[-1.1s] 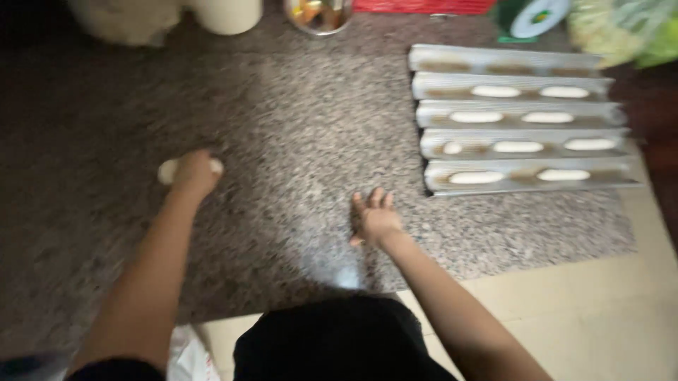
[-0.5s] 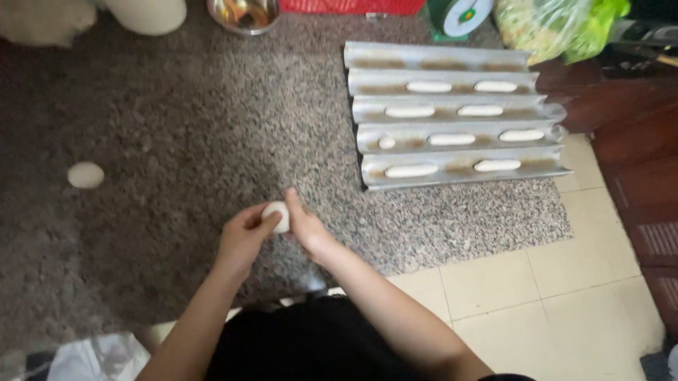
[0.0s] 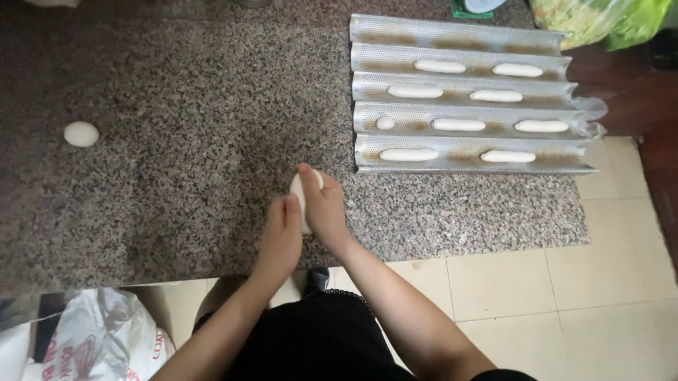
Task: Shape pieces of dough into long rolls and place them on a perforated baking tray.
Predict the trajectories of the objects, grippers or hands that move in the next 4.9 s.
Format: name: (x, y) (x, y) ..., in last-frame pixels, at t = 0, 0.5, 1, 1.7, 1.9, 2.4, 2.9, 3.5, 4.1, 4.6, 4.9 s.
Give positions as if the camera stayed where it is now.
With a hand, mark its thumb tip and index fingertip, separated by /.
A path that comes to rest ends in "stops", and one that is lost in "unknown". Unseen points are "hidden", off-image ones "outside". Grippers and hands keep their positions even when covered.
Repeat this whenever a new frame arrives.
piece of white dough: (304, 198) (281, 168) (278, 190) (212, 95) (206, 64) (236, 171) (241, 162) (237, 169) (238, 171) (238, 178) (241, 185)
left hand: (287, 197)/(291, 201) (275, 140)/(281, 153) (247, 152)/(258, 165) (190, 201)/(204, 202) (186, 212)/(200, 210) (222, 155)/(227, 146) (248, 193)/(244, 168) (244, 198)/(243, 172) (241, 198)/(242, 174) (241, 206)/(242, 183) (241, 207)/(236, 174)
right hand: (299, 164)/(298, 193) (298, 155)/(285, 176) (324, 157)/(310, 179) (220, 123)/(209, 111) (210, 119)/(189, 98) (246, 171)/(237, 153) (251, 183)/(245, 166) (251, 193)/(244, 173) (251, 194)/(243, 176) (252, 208)/(243, 185) (250, 198)/(245, 179)

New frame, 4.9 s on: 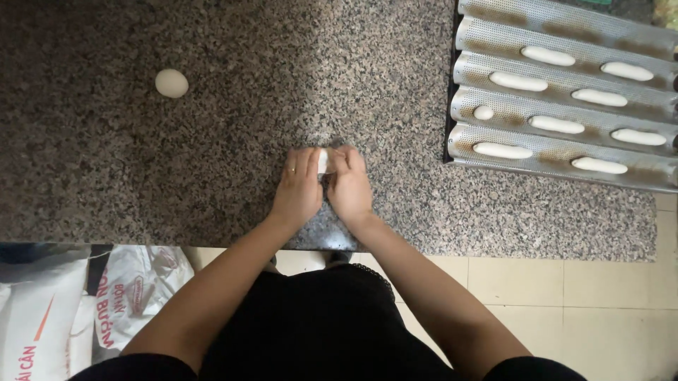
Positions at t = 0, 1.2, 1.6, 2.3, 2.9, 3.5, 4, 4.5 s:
piece of white dough: (323, 161) (323, 165) hidden hidden (311, 131) (312, 132) (312, 186) (343, 195)
left hand: (317, 184)/(320, 149) (311, 157)/(311, 139) (328, 202)/(310, 158) (323, 138)/(300, 97) (319, 108)/(296, 67) (318, 106)/(299, 69) (287, 203)/(292, 166) (317, 206)/(328, 195)
right hand: (333, 177)/(329, 155) (329, 167)/(325, 155) (311, 188)/(313, 157) (305, 129)/(313, 97) (310, 104)/(327, 70) (311, 100)/(329, 69) (333, 204)/(347, 161) (359, 212)/(362, 189)

